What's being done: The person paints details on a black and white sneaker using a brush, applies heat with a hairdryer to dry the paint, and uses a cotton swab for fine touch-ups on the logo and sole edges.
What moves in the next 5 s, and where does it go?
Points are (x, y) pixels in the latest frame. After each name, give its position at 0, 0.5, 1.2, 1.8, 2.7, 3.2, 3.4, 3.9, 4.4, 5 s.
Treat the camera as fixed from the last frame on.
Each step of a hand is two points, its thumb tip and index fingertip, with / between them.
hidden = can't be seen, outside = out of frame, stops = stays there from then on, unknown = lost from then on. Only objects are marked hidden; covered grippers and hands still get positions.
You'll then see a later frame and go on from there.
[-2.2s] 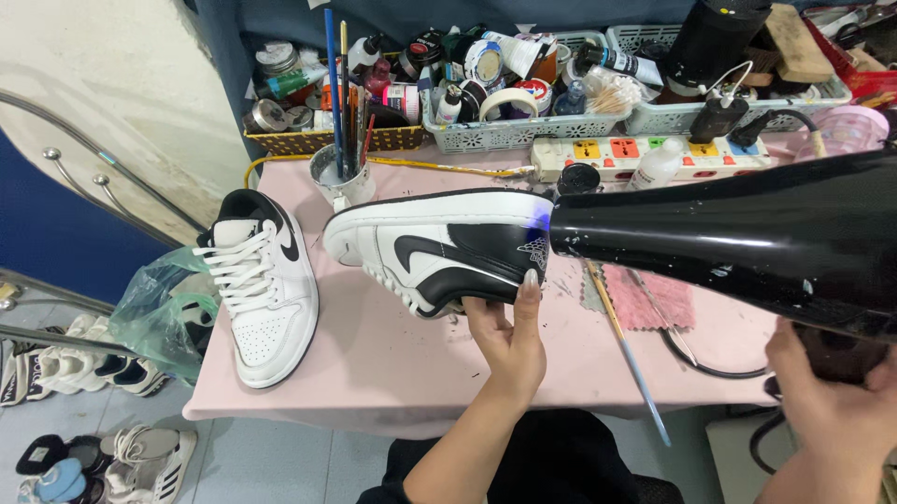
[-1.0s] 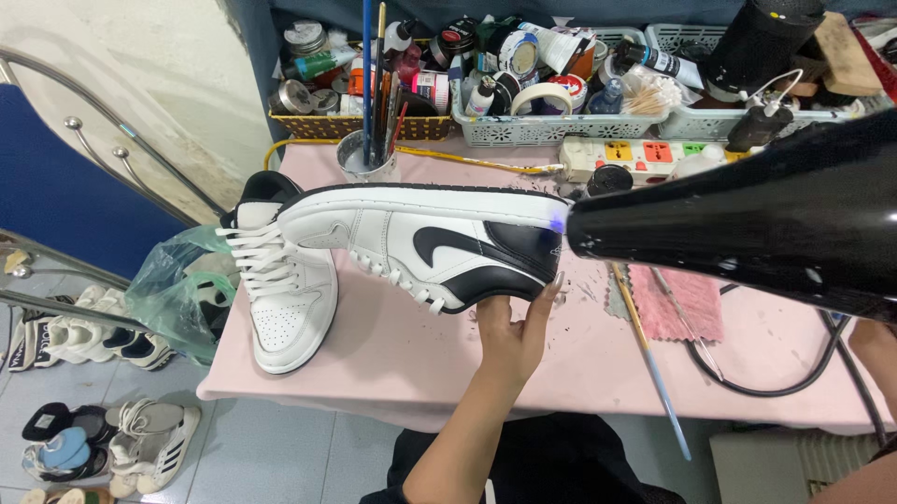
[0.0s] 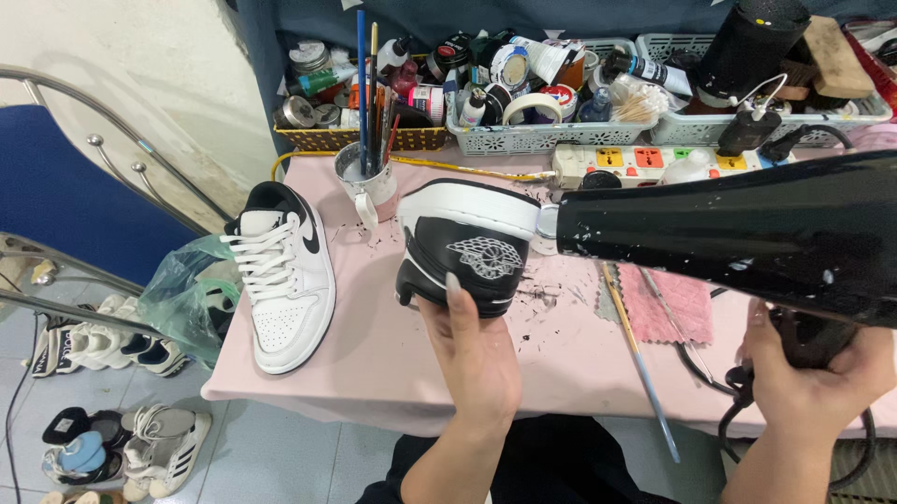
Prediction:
black and white sneaker: (465, 246) (462, 249) (478, 249) (438, 246) (443, 252) (476, 248) (473, 255) (509, 267) (477, 273) (461, 278)
black hairdryer: (771, 238) (765, 250) (792, 279) (794, 245) (783, 226) (809, 218) (801, 220) (751, 244) stops
left hand: (452, 291)/(439, 248) (414, 290)/(428, 249) (510, 297)/(487, 259) (561, 300)/(553, 294) (537, 299)/(519, 275) (455, 294)/(447, 250) (446, 298)/(453, 246) (543, 318)/(526, 275) (567, 325)/(563, 300) (565, 325)/(560, 300)
right hand: (757, 309)/(797, 302) (744, 315)/(782, 306) (808, 346)/(813, 354) (820, 331)/(832, 331) (811, 321)/(831, 316) (786, 290)/(811, 296) (775, 292)/(790, 305) (781, 297)/(821, 292) (596, 314)/(587, 280) (576, 297)/(562, 262)

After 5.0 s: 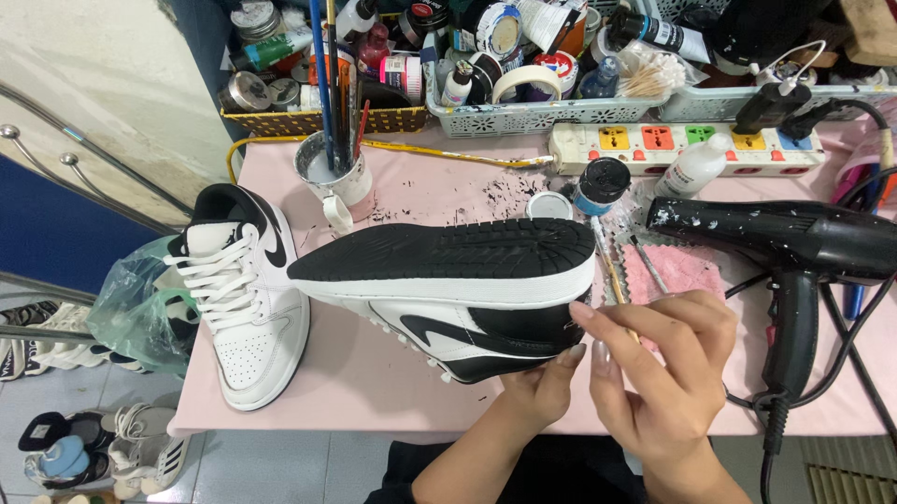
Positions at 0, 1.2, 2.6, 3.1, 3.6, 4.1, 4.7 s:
black and white sneaker: (455, 293) (453, 295) (458, 294) (459, 293) (458, 293) (458, 294) (435, 285)
left hand: (576, 346)/(571, 320) (566, 346)/(562, 315) (571, 348)/(561, 317) (568, 349)/(562, 323) (564, 348)/(545, 311) (562, 357)/(558, 331) (507, 337)/(464, 292)
right hand: (599, 341)/(584, 306) (593, 340)/(583, 309) (594, 343)/(586, 317) (597, 333)/(591, 305) (583, 349)/(579, 316) (608, 329)/(599, 301) (690, 278)/(690, 261)

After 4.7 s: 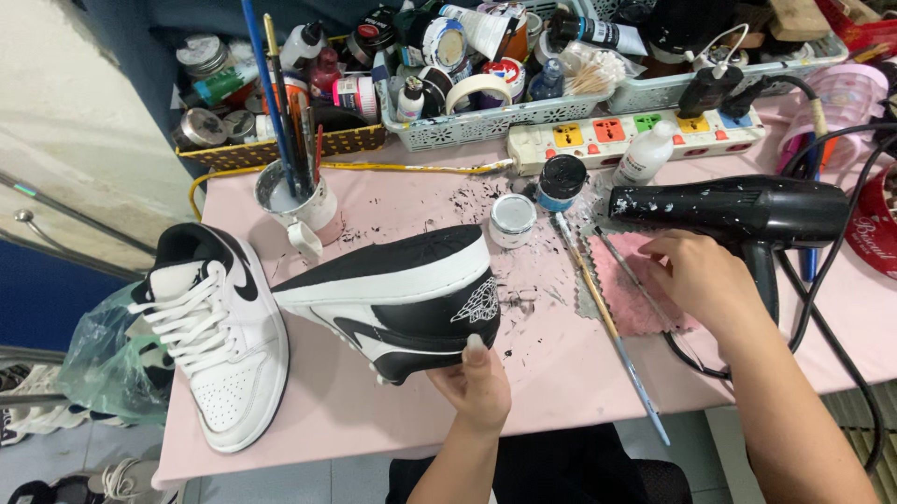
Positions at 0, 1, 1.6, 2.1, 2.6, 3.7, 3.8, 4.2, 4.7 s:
black and white sneaker: (401, 301) (393, 298) (398, 295) (402, 295) (413, 300) (432, 308) (432, 308) (425, 312) (419, 317)
black hairdryer: (743, 216) (762, 231) (741, 236) stops
cotton swab: hidden hidden hidden (649, 202) (630, 283) (576, 363) (575, 362) (593, 367) (552, 376)
left hand: (475, 345)/(431, 305) (462, 334)/(411, 303) (477, 332)/(433, 303) (487, 330)/(462, 310) (502, 339)/(489, 324) (538, 361)/(524, 332) (540, 362)/(529, 336) (534, 364)/(514, 332) (539, 362)/(521, 332)
right hand: (652, 265)/(651, 249) (697, 254)/(696, 207) (626, 187)/(626, 191) (648, 214)/(642, 204) (635, 291)/(629, 271) (563, 351)/(597, 346) (562, 349)/(595, 348) (581, 351)/(621, 356) (536, 364)/(566, 370)

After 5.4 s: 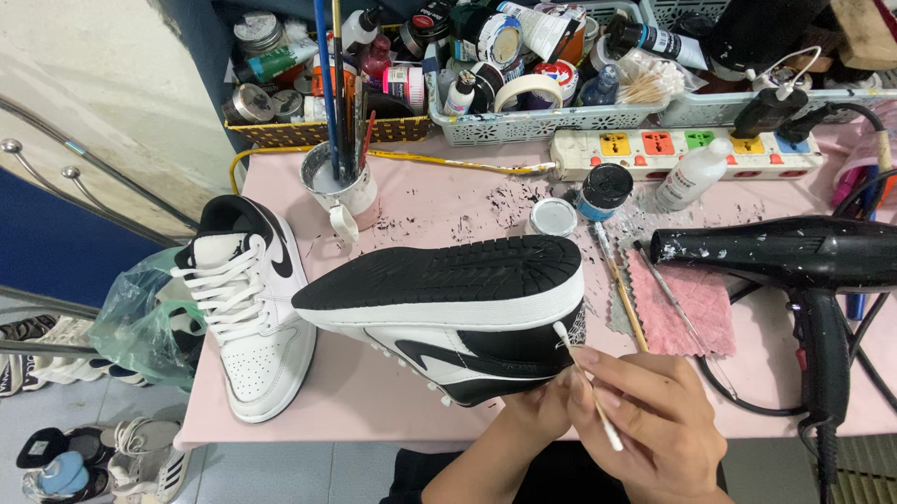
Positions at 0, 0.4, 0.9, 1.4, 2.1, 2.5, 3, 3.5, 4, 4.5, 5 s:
black and white sneaker: (453, 312) (452, 313) (454, 312) (451, 312) (452, 315) (449, 316) (450, 318) (456, 316) (457, 313) (457, 310) (480, 290)
cotton swab: (589, 386) (600, 378) (597, 379) (588, 383) (590, 385) (589, 389) (592, 385) (595, 382) (622, 379) (726, 360) (725, 279)
left hand: (573, 368)/(571, 350) (572, 366)/(562, 336) (570, 367)/(563, 342) (575, 367)/(545, 328) (570, 374)/(545, 338) (571, 374)/(571, 353) (573, 368)/(563, 343) (580, 371)/(560, 336) (573, 368)/(558, 334) (556, 365)/(533, 341) (502, 345)/(480, 289)
right hand: (574, 377)/(597, 382) (587, 364)/(615, 379) (582, 370)/(612, 385) (575, 373)/(595, 380) (580, 371)/(609, 387) (576, 369)/(606, 381) (585, 368)/(620, 383) (581, 368)/(614, 384) (612, 362)/(644, 382) (716, 343)/(752, 358) (726, 287)/(739, 259)

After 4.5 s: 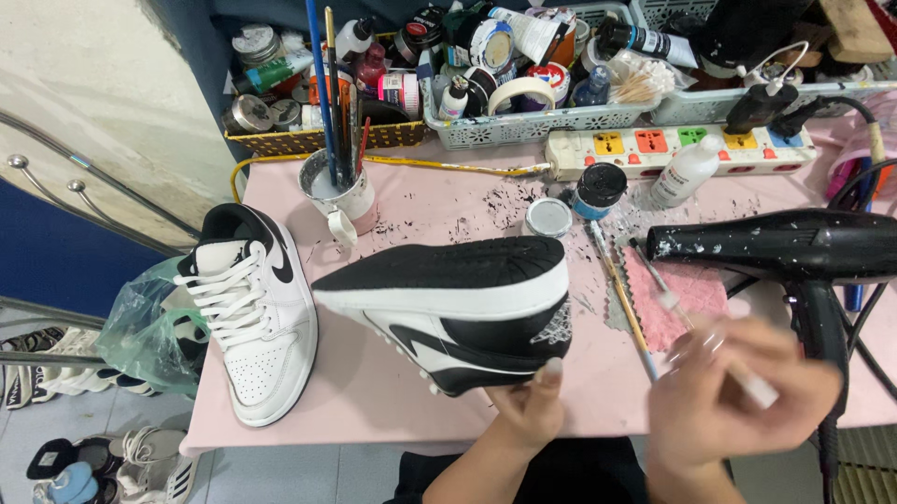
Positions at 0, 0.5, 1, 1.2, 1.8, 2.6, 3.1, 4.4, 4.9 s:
black and white sneaker: (457, 309) (477, 287) (476, 274) (479, 262) (487, 250) (519, 264) (473, 287) (481, 286) (483, 285)
cotton swab: (718, 349) (722, 273) (694, 278) (681, 281) stops
thin paint-stained gray paintbrush: (671, 298) (671, 298) (692, 295) (757, 297) (707, 123) (757, 128) (706, 375) (660, 374) (687, 354)
left hand: (556, 362)/(533, 338) (500, 341)/(477, 287) (469, 324)/(458, 266) (469, 315)/(462, 259) (485, 298)/(474, 250) (545, 340)/(529, 292) (598, 342)/(593, 322) (584, 359)/(578, 347) (573, 358)/(570, 339)
right hand: (709, 333)/(745, 347) (724, 280)/(736, 252) (684, 307)/(696, 299) (741, 293)/(729, 265) (697, 138)/(710, 137) (860, 184)/(828, 185) (777, 415)/(764, 399) (802, 443)/(762, 413) (818, 436)/(778, 407)

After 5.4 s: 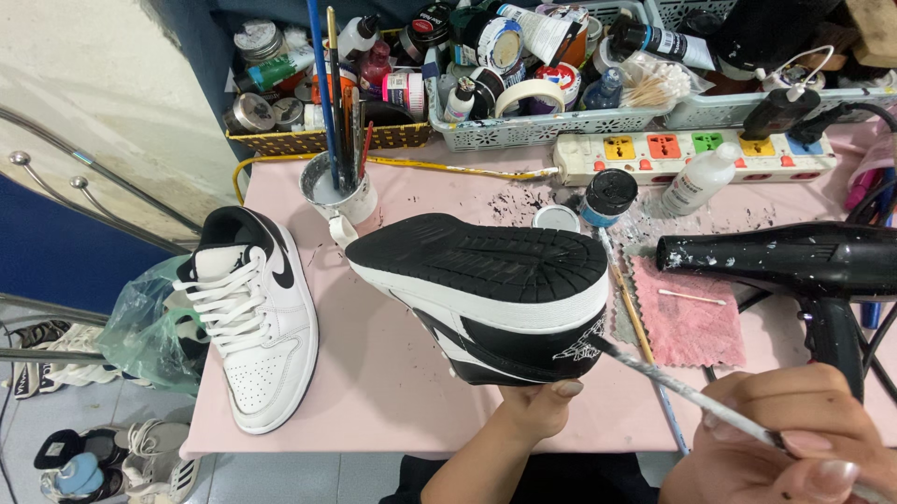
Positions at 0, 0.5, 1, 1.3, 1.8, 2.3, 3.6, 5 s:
thin paint-stained gray paintbrush: (712, 405) (715, 414) (718, 405) (680, 423) (703, 420) (672, 424) (701, 420) (868, 356)
left hand: (569, 372)/(565, 344) (576, 387)/(544, 330) (578, 388)/(542, 332) (582, 385)/(559, 335) (579, 386)/(548, 331) (581, 381)/(541, 327) (577, 386)/(531, 324) (543, 376)/(524, 304)
right hand: (816, 457)/(779, 420) (808, 465)/(774, 425) (827, 460)/(788, 431) (774, 472)/(747, 431) (796, 462)/(763, 420) (777, 455)/(728, 441) (808, 463)/(771, 433) (869, 393)/(862, 387)

